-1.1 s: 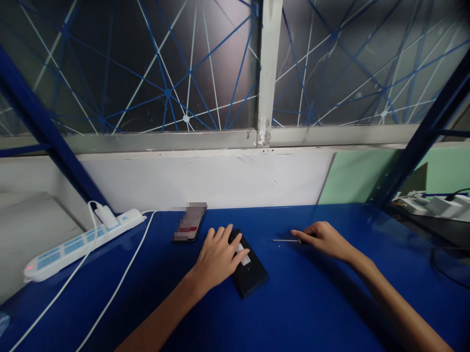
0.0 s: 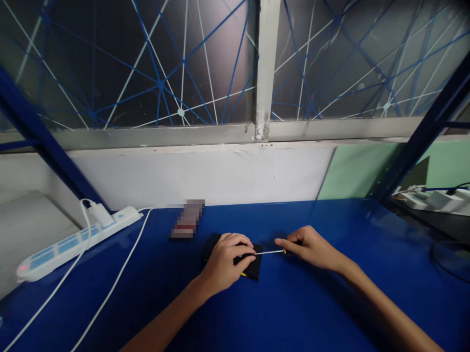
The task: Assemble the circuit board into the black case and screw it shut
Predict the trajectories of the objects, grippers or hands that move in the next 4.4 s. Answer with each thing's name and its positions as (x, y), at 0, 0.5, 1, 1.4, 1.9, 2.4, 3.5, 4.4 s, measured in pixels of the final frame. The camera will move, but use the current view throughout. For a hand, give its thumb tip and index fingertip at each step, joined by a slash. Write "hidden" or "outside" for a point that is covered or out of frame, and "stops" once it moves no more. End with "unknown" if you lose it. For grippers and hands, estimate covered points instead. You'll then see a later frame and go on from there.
screwdriver with black and yellow handle: (281, 251) (282, 249) (281, 251) (282, 250) (288, 244) stops
left hand: (254, 256)/(258, 257) (255, 253)/(256, 256) (257, 253)/(256, 257) (256, 253)/(257, 257) (264, 292)/(260, 238) (263, 283)/(257, 241) stops
right hand: (277, 242)/(293, 260) (279, 240)/(295, 258) (278, 241)/(294, 259) (277, 242)/(296, 259) (284, 237)/(302, 254) (285, 237)/(303, 254) (287, 245)/(298, 255) (287, 252)/(296, 254)

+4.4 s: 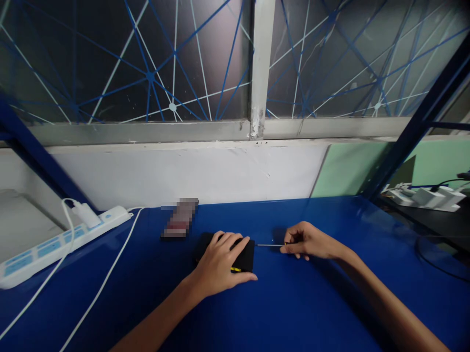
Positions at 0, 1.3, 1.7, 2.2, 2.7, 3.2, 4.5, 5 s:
screwdriver with black and yellow handle: (283, 245) (282, 245) (281, 245) (281, 244) (280, 243) (280, 243) (280, 245) (286, 236)
right hand: (281, 250)/(290, 252) (281, 245)/(290, 254) (281, 254)/(288, 246) (281, 252)/(285, 244) (280, 250)/(286, 244) (279, 251)/(286, 247) (280, 254)/(285, 246) (284, 233)/(302, 247)

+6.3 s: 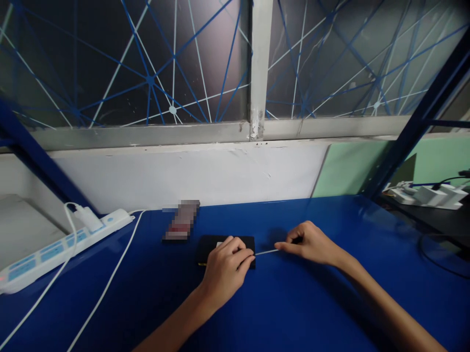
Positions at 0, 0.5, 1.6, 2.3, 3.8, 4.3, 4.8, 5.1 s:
left hand: (251, 252)/(254, 256) (249, 252)/(255, 253) (262, 272)/(261, 241) (256, 267)/(257, 240) (256, 263)/(254, 238) (253, 262)/(256, 247) stops
right hand: (277, 246)/(298, 255) (277, 244)/(298, 254) (278, 246)/(296, 257) (281, 251)/(296, 261) (282, 255)/(291, 262) (283, 262)/(290, 258) (283, 265)/(288, 256) (280, 253)/(292, 265)

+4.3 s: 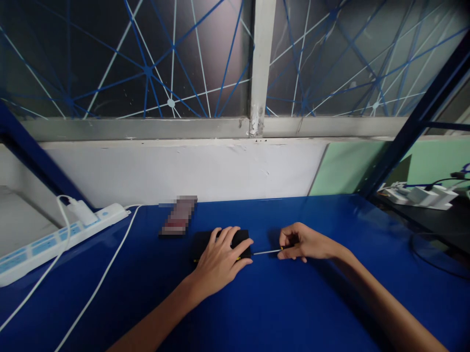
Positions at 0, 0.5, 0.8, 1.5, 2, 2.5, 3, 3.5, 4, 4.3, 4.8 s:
left hand: (249, 258)/(252, 243) (251, 259)/(252, 243) (251, 260)/(252, 243) (251, 260)/(253, 243) (250, 260)/(253, 242) (250, 260)/(253, 241) (250, 259)/(253, 241) (251, 259)/(252, 241) (253, 259)/(254, 239) (255, 264)/(254, 232) (255, 266)/(254, 234)
right hand: (279, 258)/(286, 254) (279, 261)/(284, 252) (277, 249)/(288, 261) (276, 254)/(282, 253) (279, 251)/(288, 257) (280, 256)/(287, 252) (280, 261)/(282, 247) (278, 252)/(288, 262) (274, 249)/(286, 265) (277, 240)/(288, 255) (275, 241)/(287, 253)

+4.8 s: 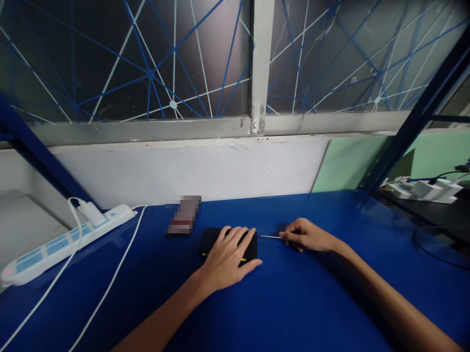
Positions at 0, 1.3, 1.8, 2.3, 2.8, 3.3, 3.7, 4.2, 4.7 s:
right hand: (279, 237)/(291, 249) (278, 235)/(291, 248) (278, 235)/(290, 248) (281, 235)/(288, 246) (280, 229)/(291, 247) (281, 240)/(293, 240) (281, 232)/(288, 240) (283, 246)/(290, 239) (283, 239)/(293, 243)

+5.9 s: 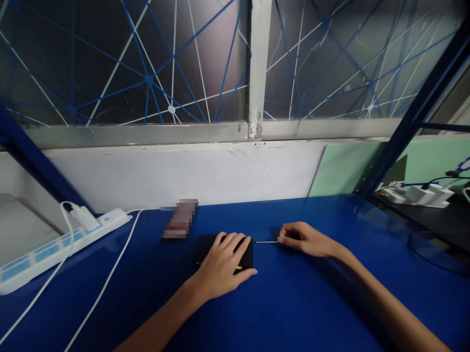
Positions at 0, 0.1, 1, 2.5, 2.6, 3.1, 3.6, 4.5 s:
screwdriver with black and yellow handle: (280, 242) (280, 242) (280, 242) (286, 237) (290, 231) (285, 258) (281, 260) (280, 261)
left hand: (257, 271)/(254, 239) (257, 272)/(254, 239) (258, 272)/(255, 239) (260, 278)/(265, 248) (262, 281)/(267, 249) (255, 270)/(255, 241) stops
right hand: (278, 241)/(284, 246) (279, 242)/(286, 248) (280, 251)/(289, 247) (287, 248)/(294, 244) (290, 241)/(298, 240) (284, 257)/(298, 267) (279, 260)/(296, 271) (278, 261)/(295, 271)

